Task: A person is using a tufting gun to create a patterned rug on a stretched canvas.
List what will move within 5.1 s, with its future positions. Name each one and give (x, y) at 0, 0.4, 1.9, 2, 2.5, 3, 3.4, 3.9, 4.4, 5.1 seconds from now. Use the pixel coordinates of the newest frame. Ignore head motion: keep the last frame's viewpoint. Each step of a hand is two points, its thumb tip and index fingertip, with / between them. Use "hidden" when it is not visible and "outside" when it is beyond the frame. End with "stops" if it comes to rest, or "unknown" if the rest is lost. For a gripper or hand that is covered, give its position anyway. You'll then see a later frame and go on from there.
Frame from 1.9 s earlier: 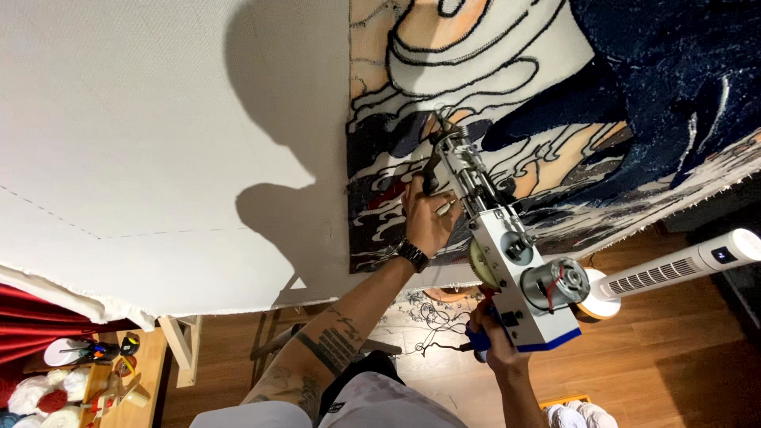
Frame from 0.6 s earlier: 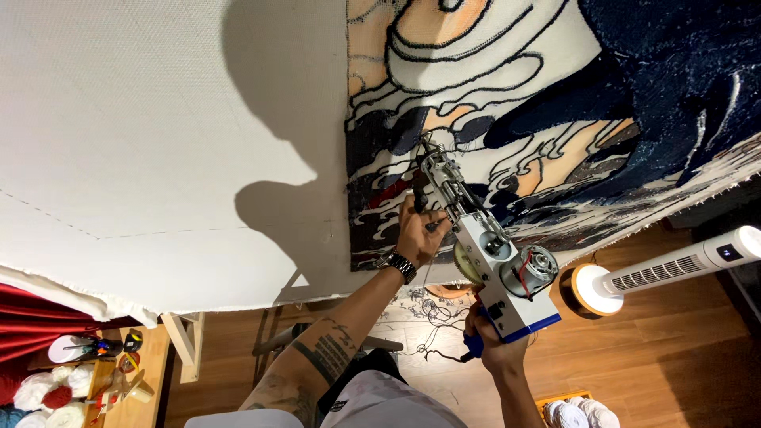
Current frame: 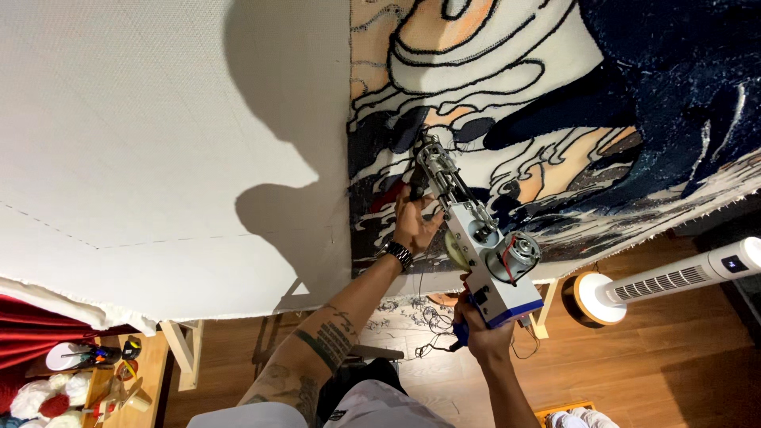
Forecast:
white and blue tufting gun: (476, 238) (477, 234) (469, 244) (470, 246) (474, 228) (481, 220) (487, 227) (506, 260) (508, 266) (489, 254)
left hand: (418, 197)/(415, 189) (413, 193)/(419, 183) (437, 212)/(426, 195) (435, 214)/(424, 194) (439, 197)/(429, 181) (429, 178)/(409, 165) (443, 188)/(437, 175) (454, 207)/(451, 208) (460, 218)/(460, 216) (440, 215)/(436, 213)
right hand: (463, 302)/(467, 281) (462, 286)/(461, 273) (452, 305)/(454, 300) (452, 307)/(454, 300) (453, 291)/(457, 274) (459, 290)/(466, 270) (465, 294)/(473, 274) (486, 329)/(484, 298) (491, 335)/(490, 308) (480, 322)/(484, 298)

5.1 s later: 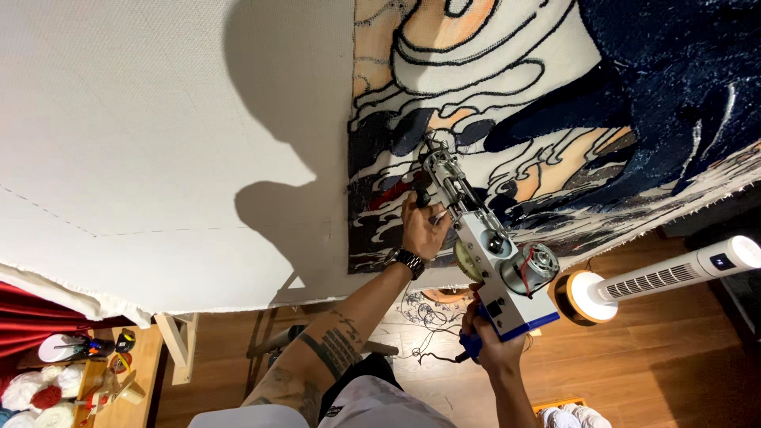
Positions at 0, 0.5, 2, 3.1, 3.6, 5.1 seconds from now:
white and blue tufting gun: (485, 247) (477, 231) (503, 253) (504, 269) (492, 261) (490, 255)
left hand: (437, 210)/(433, 208) (419, 189)/(429, 186) (454, 200)/(442, 186) (460, 225)/(457, 221) (453, 226)/(448, 223) (451, 228)/(448, 225)
right hand: (475, 313)/(479, 289) (464, 298)/(468, 272) (483, 318)/(484, 300) (486, 340)/(484, 313) (480, 329)/(482, 303) (474, 316)/(475, 293)

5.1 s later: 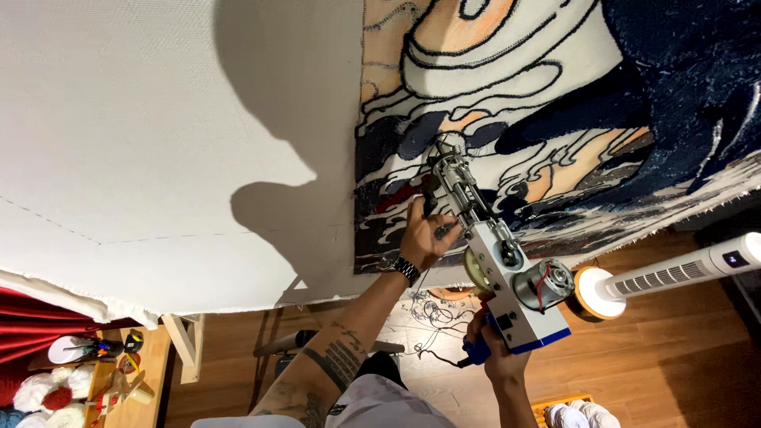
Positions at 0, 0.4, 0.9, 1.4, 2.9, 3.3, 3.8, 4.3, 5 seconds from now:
white and blue tufting gun: (498, 258) (498, 264) (498, 261) (483, 238) (502, 233) (532, 270) (522, 272) (542, 272) (531, 267)
left hand: (458, 230)/(455, 227) (460, 232)/(457, 228) (460, 231)/(456, 226) (414, 185)/(427, 190) (460, 189)/(453, 173) (475, 215)/(471, 213) (479, 231)/(469, 222) (449, 128)/(444, 123) (437, 163)/(435, 158)
right hand: (483, 322)/(484, 298) (488, 332)/(483, 302) (485, 327)/(484, 300) (466, 304)/(475, 279) (483, 294)/(484, 283) (502, 328)/(511, 318) (506, 333)/(511, 321) (520, 337)/(525, 318) (515, 334)/(521, 318)

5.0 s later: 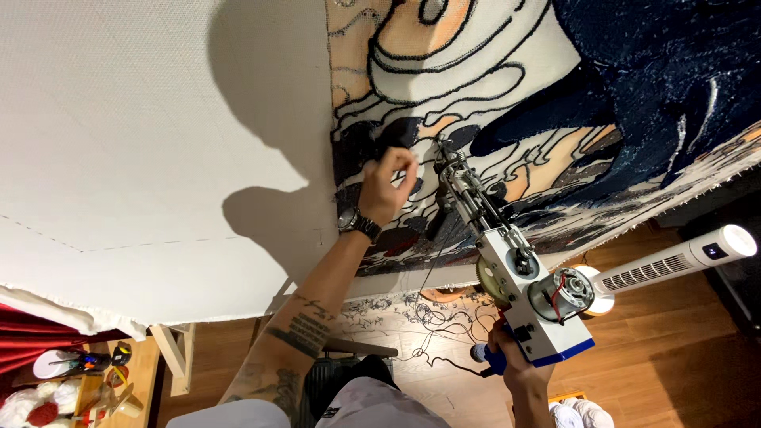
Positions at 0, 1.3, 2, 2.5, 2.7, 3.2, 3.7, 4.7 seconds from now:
white and blue tufting gun: (510, 264) (508, 271) (506, 270) (510, 268) (512, 272) (503, 269) (492, 253) (483, 241)
left hand: (415, 164)/(413, 160) (416, 128)/(415, 125) (418, 125)/(415, 125) (419, 165)/(411, 156) (418, 165)/(411, 158) (408, 173)/(410, 169) (413, 178)/(403, 206) (439, 209)/(436, 199)
right hand: (496, 330)/(502, 314) (499, 339)/(502, 318) (498, 338)/(498, 318) (501, 337)/(501, 314) (501, 339)/(505, 317) (495, 337)/(494, 316) (485, 326)/(486, 300) (476, 311)/(481, 285)

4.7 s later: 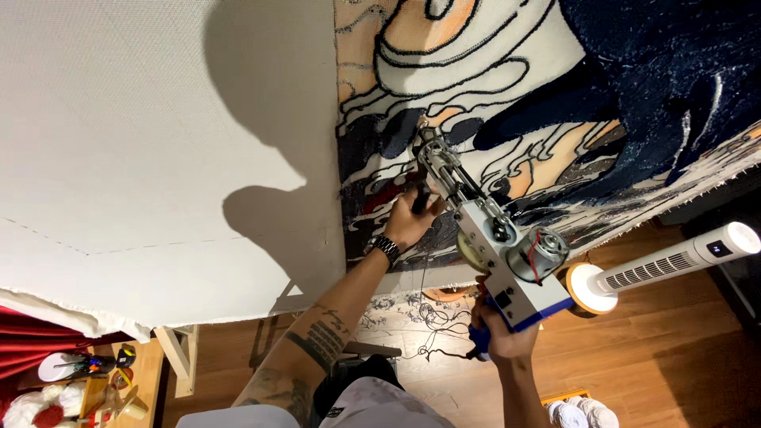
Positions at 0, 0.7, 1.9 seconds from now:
white and blue tufting gun: (487, 238) (475, 226) (500, 243)
left hand: (443, 206)/(440, 196) (433, 187)/(426, 188) (457, 215)/(447, 192)
right hand: (481, 307)/(486, 281) (465, 286)/(469, 271) (487, 306)/(488, 285)

